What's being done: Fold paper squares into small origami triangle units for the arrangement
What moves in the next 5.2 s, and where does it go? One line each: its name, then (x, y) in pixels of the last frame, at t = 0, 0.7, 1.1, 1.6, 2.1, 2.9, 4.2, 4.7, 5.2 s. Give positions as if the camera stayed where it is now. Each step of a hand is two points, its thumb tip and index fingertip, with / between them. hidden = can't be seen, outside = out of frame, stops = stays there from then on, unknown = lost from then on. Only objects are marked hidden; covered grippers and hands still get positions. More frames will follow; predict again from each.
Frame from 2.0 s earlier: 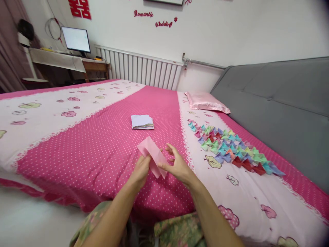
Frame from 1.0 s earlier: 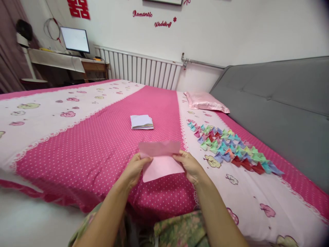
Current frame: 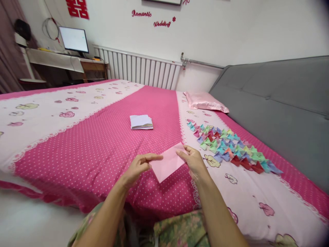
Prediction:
pink paper square: (168, 162) (168, 158) (166, 155) (159, 149) (154, 149) (161, 160) (159, 156) stops
left hand: (155, 166)/(163, 158) (155, 158)/(153, 154) (149, 152)/(144, 145) (152, 149)/(163, 149) (150, 151)/(154, 148) (158, 159)/(162, 153) (152, 157)/(155, 153) stops
right hand: (177, 151)/(177, 147) (179, 148)/(179, 145) (180, 146)/(179, 143) (168, 154)/(164, 153) (167, 163)/(158, 157) (170, 151)/(166, 148) (180, 153)/(181, 135) (177, 160)/(169, 148) (175, 159)/(167, 152)

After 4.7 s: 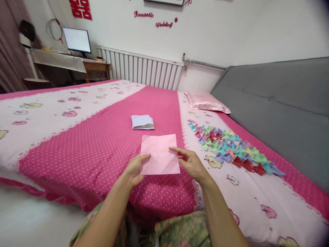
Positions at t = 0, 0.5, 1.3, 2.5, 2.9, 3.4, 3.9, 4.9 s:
pink paper square: (160, 154) (160, 155) (165, 146) (150, 149) (154, 152) (155, 149) (158, 150) (167, 163)
left hand: (152, 156)/(157, 153) (152, 157)/(156, 154) (148, 151)/(160, 145) (150, 152)/(152, 149) (153, 154)/(156, 152) (157, 156)/(161, 156) (164, 159)/(167, 156) (168, 166)/(170, 163)
right hand: (178, 160)/(170, 148) (176, 159)/(168, 152) (175, 149)/(173, 153) (171, 157)/(168, 142) (169, 162)/(160, 156) (166, 156)/(165, 156) (168, 155)/(171, 150) (167, 156)/(168, 152)

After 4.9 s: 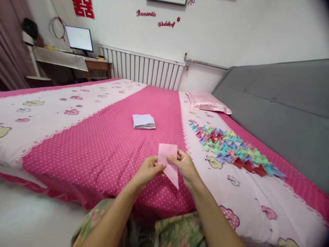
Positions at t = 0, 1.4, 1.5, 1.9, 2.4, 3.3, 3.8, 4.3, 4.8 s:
pink paper square: (169, 162) (164, 168) (164, 169) (165, 169) (168, 169) (162, 165) (162, 169) (163, 167) (161, 158)
left hand: (170, 165)/(172, 163) (165, 160)/(164, 162) (166, 161)/(164, 163) (165, 162)/(163, 165) (165, 162)/(165, 163) (161, 155)/(159, 156) (165, 160)/(164, 159) (162, 157)/(161, 161) (155, 151)/(158, 152)
right hand: (169, 156)/(169, 151) (168, 159)/(166, 149) (166, 161)/(165, 152) (169, 161)/(167, 150) (172, 156)/(170, 152) (170, 156)/(167, 154) (167, 159)/(166, 158) (175, 154)/(174, 154) (165, 163)/(167, 147)

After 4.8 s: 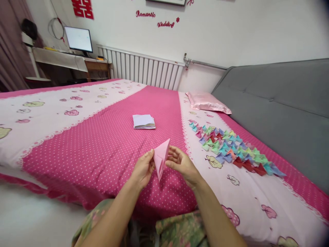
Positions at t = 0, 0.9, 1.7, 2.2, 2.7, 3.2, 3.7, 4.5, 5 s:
pink paper square: (161, 158) (165, 161) (170, 163) (158, 158) (158, 156) (160, 160) stops
left hand: (155, 151)/(159, 152) (160, 154)/(164, 153) (173, 165)/(174, 154) (154, 155)/(162, 146) (154, 150)/(161, 144) (158, 152)/(163, 149) (153, 151)/(160, 147) stops
right hand: (166, 163)/(167, 147) (165, 160)/(165, 148) (173, 157)/(169, 151) (168, 164)/(159, 148) (163, 163)/(157, 159) (168, 163)/(166, 158) (165, 166)/(163, 155) (167, 161)/(163, 157) (167, 165)/(160, 156)

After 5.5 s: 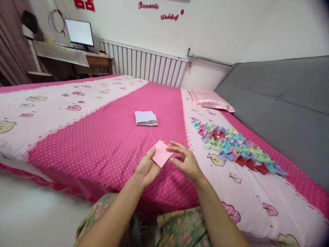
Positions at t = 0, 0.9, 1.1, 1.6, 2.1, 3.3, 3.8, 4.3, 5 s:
pink paper square: (161, 154) (165, 156) (165, 155) (165, 155) (165, 155) (168, 158) (172, 160) (171, 170) (166, 155)
left hand: (155, 147)/(163, 143) (161, 151)/(169, 145) (167, 158)/(171, 146) (161, 148)/(169, 144) (160, 148)/(167, 148) (163, 150)/(168, 157) (163, 151)/(167, 148) (169, 164)/(173, 161) (168, 158)/(168, 161)
right hand: (171, 158)/(167, 149) (167, 154)/(166, 152) (170, 152)/(167, 152) (170, 152)/(174, 155) (168, 153)/(168, 152) (170, 154)/(169, 149) (175, 150)/(174, 146) (169, 158)/(167, 155) (169, 155)/(170, 141)

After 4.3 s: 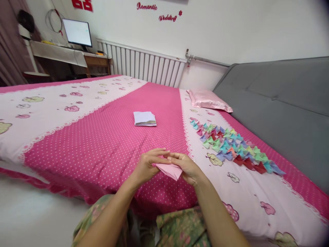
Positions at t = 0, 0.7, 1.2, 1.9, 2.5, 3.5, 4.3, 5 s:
pink paper square: (170, 170) (165, 156) (163, 157) (163, 158) (165, 149) (166, 150) (164, 152) (162, 153)
left hand: (167, 164)/(172, 161) (166, 159)/(167, 162) (160, 160)/(159, 166) (160, 162)/(164, 163) (158, 151)/(163, 152) (165, 154)/(168, 156) (166, 157)/(167, 155) (166, 157)/(166, 151)
right hand: (168, 159)/(166, 156) (168, 155)/(169, 142) (171, 156)/(165, 147) (170, 156)/(166, 154) (173, 155)/(166, 151) (173, 151)/(177, 145) (169, 157)/(169, 147) (169, 155)/(167, 150)

